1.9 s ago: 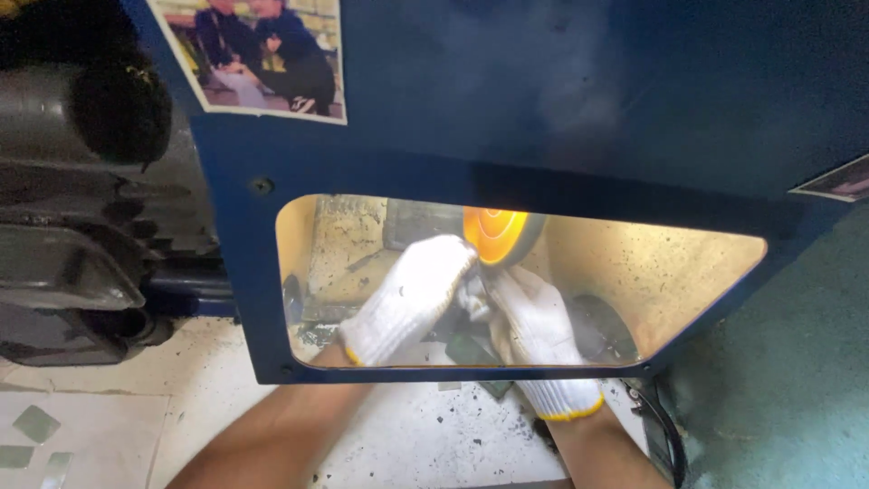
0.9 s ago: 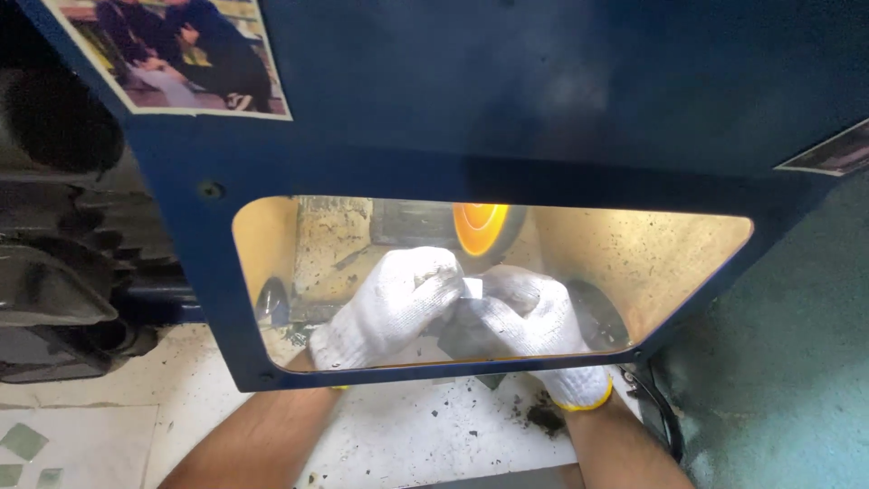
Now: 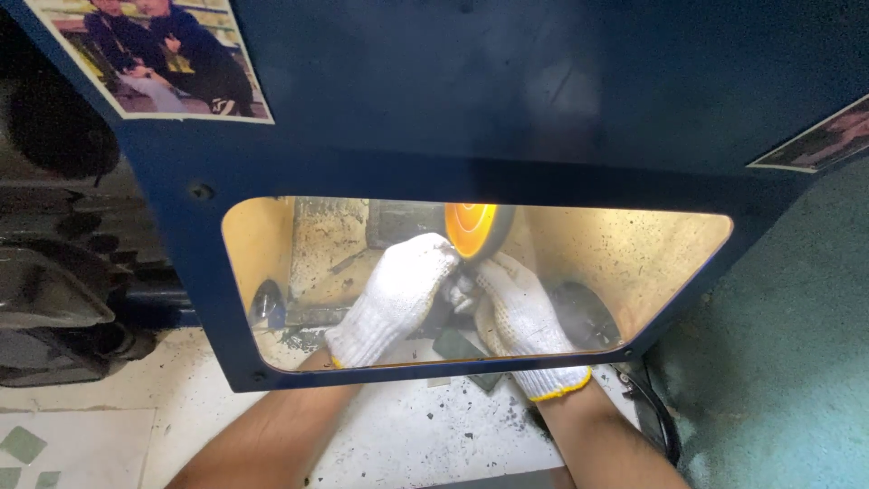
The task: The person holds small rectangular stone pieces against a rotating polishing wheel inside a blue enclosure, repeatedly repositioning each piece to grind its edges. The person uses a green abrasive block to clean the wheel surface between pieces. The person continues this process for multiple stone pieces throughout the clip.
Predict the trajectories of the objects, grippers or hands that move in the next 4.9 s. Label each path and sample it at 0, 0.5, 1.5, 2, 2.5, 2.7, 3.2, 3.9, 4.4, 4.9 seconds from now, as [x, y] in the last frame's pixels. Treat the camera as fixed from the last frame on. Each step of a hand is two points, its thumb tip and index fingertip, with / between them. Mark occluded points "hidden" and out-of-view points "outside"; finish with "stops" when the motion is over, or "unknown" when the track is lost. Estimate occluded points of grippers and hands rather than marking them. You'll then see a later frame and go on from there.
small shiny rectangular piece: [462, 264] [467, 267] [455, 253] [463, 281] [467, 277] [463, 267] [455, 252] [462, 284] [466, 276] [460, 260]
left hand: [451, 264]/[459, 258] [454, 267]/[457, 254] [448, 249]/[457, 239] [453, 284]/[459, 287] [455, 290]/[454, 282] [457, 276]/[455, 283] [448, 262]/[450, 268] [467, 313]/[465, 291] [466, 294]/[462, 284] [456, 266]/[460, 246]
right hand: [469, 260]/[466, 241] [456, 271]/[454, 255] [451, 276]/[453, 254] [462, 287]/[457, 278] [469, 272]/[469, 259] [452, 263]/[458, 251] [460, 260]/[461, 249] [457, 289]/[460, 267] [471, 278]/[469, 264] [449, 265]/[456, 248]

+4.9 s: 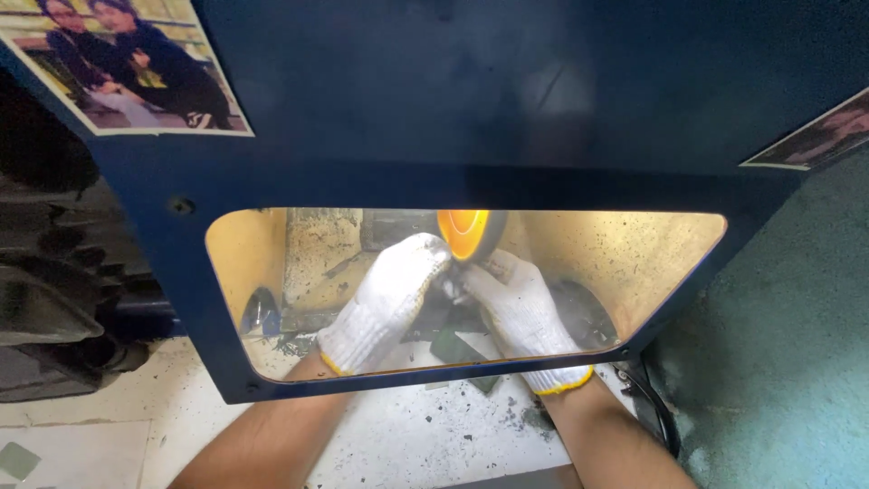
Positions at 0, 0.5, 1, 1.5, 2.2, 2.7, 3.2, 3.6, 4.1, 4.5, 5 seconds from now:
small shiny rectangular piece: [454, 264] [453, 263] [461, 288] [457, 269] [454, 267] [454, 263] [453, 270] [485, 357] stops
left hand: [450, 270]/[454, 249] [444, 260]/[446, 240] [465, 298]/[461, 289] [448, 270]/[450, 266] [441, 266]/[450, 263] [453, 254]/[472, 288] [442, 265]/[440, 242] [469, 352]/[467, 327] [476, 362]/[488, 329] [481, 357]/[490, 334] [475, 361]/[489, 348]
right hand: [442, 270]/[449, 253] [450, 275]/[459, 251] [457, 294]/[467, 266] [463, 297]/[462, 280] [453, 245]/[449, 261] [465, 236]/[449, 266] [469, 236]/[448, 276] [495, 336]/[484, 353] [486, 359]/[487, 371] [493, 351]/[472, 349] [508, 322]/[477, 327]

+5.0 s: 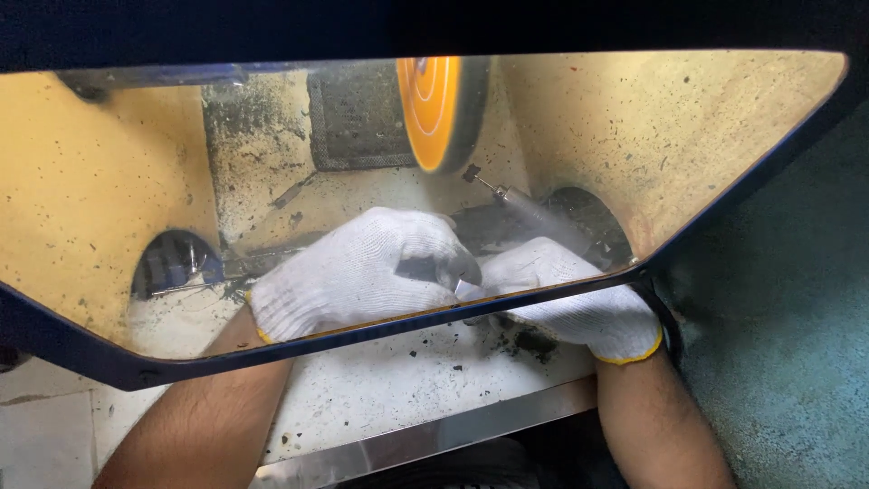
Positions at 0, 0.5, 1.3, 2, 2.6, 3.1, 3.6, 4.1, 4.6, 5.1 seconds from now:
small shiny rectangular piece: [468, 289] [464, 294] [465, 288] [440, 182] [426, 219] [443, 195] [441, 176] [430, 173] [428, 171] [438, 174]
left hand: [461, 296]/[478, 278] [452, 298]/[476, 285] [466, 295]/[487, 265] [423, 178]/[423, 157] [433, 228]/[439, 193] [428, 199]/[427, 178] [429, 184]/[430, 156] [432, 188]/[430, 142] [428, 189]/[422, 137] [407, 184]/[407, 136]
right hand: [500, 243]/[464, 251] [512, 238]/[463, 248] [497, 241]/[462, 247] [439, 182]/[430, 187] [443, 222]/[425, 229] [447, 184]/[425, 191] [464, 174]/[438, 203] [449, 172]/[436, 194] [467, 197]/[461, 214] [473, 217]/[470, 233]

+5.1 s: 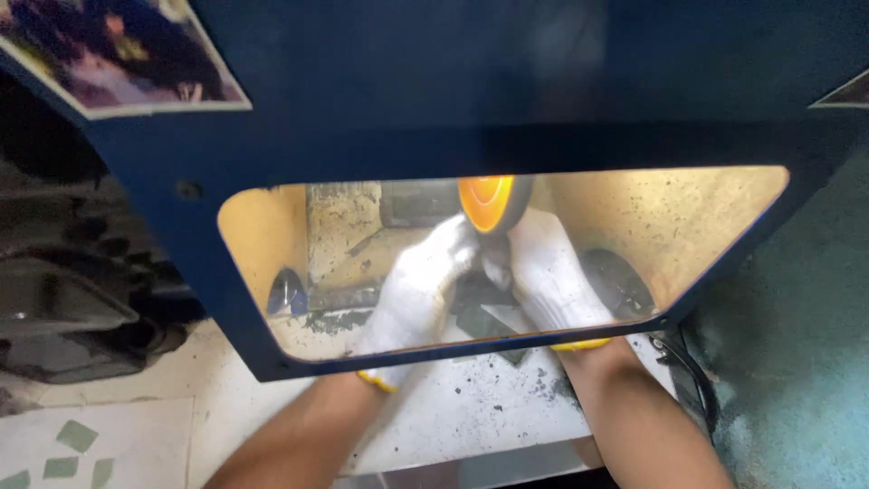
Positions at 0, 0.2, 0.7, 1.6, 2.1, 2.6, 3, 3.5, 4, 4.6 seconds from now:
small shiny rectangular piece: [481, 239] [484, 243] [516, 347] [515, 335] [473, 285] [451, 245] [451, 247] [470, 246] [484, 240] [481, 240]
green abrasive block: [492, 333] [492, 333] hidden hidden [489, 315] [479, 245] [486, 259] [481, 318] stops
left hand: [458, 247]/[459, 209] [465, 253]/[469, 214] [507, 337]/[517, 284] [505, 332]/[527, 306] [467, 285]/[480, 265] [440, 244]/[445, 240] [442, 249]/[447, 245] [461, 261]/[465, 251] [481, 244]/[475, 227] [474, 253]/[475, 231]
right hand: [509, 277]/[506, 292] [509, 280]/[507, 298] [534, 348]/[536, 375] [515, 357]/[538, 365] [480, 336]/[499, 292] [477, 255]/[505, 223] [476, 289]/[496, 246] [465, 260]/[472, 244] [494, 234]/[486, 230] [505, 254]/[488, 240]

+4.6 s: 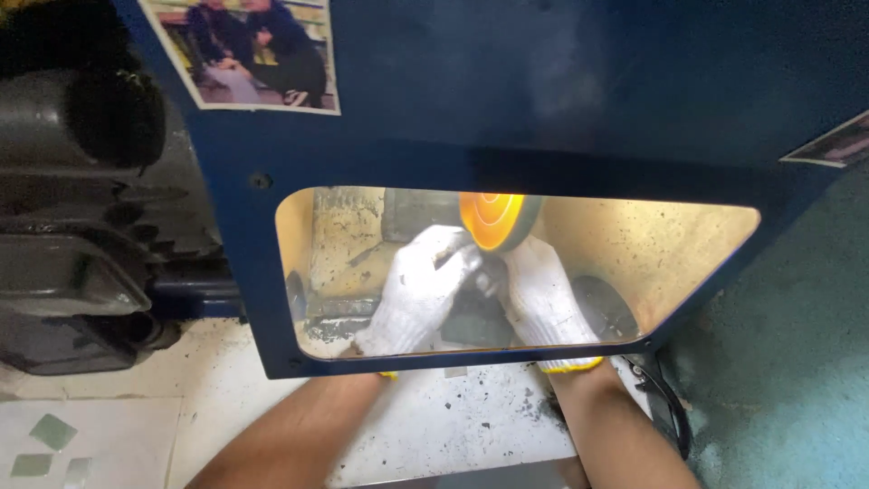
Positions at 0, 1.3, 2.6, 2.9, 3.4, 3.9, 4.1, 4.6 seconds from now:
left hand: [474, 264]/[475, 244] [474, 251]/[479, 263] [487, 258]/[485, 260] [487, 247]/[488, 239] [477, 256]/[479, 246] [481, 260]/[475, 271] [480, 244]/[477, 270] [466, 264]/[468, 276]
right hand: [500, 269]/[483, 255] [477, 253]/[473, 242] [471, 257]/[475, 257] [470, 270]/[466, 265] [478, 278]/[490, 282] [495, 277]/[490, 275] [495, 278]/[494, 280] [501, 278]/[502, 289]

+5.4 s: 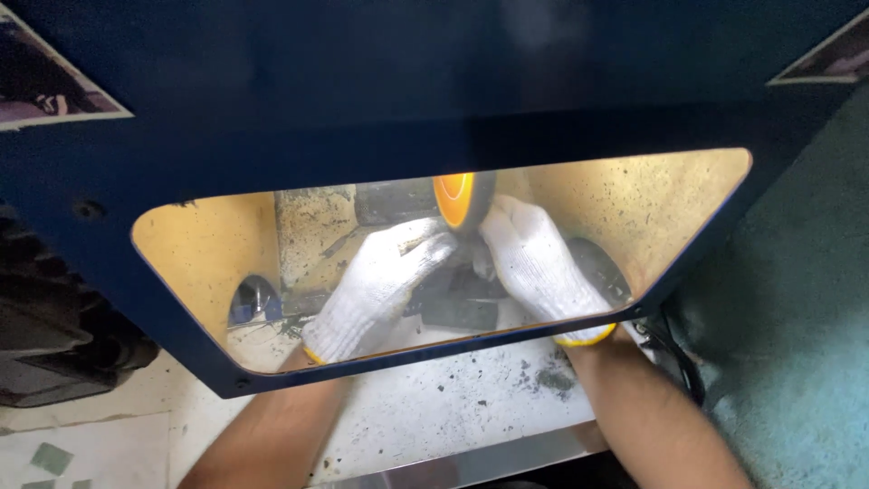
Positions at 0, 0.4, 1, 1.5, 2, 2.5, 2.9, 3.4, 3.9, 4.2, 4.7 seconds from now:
small shiny rectangular piece: [459, 235] [453, 237] [451, 232] [445, 230] [450, 234] [474, 260] [469, 259] [464, 243] [461, 251] [457, 240] [450, 226]
left hand: [452, 238]/[446, 217] [426, 232]/[423, 214] [415, 228]/[424, 206] [447, 239]/[444, 210] [453, 218]/[444, 201] [474, 276]/[467, 248] [475, 268]/[467, 243] [467, 259]/[457, 233] [458, 246]/[445, 224] [452, 243]/[446, 226] [441, 221]/[439, 210]
right hand: [476, 211]/[462, 239] [468, 194]/[456, 237] [467, 186]/[447, 232] [464, 211]/[443, 218] [464, 185]/[447, 219] [487, 249]/[462, 253] [479, 236]/[477, 262] [480, 229]/[469, 248] [447, 244]/[447, 242] [428, 247]/[440, 245] [446, 228]/[444, 214]

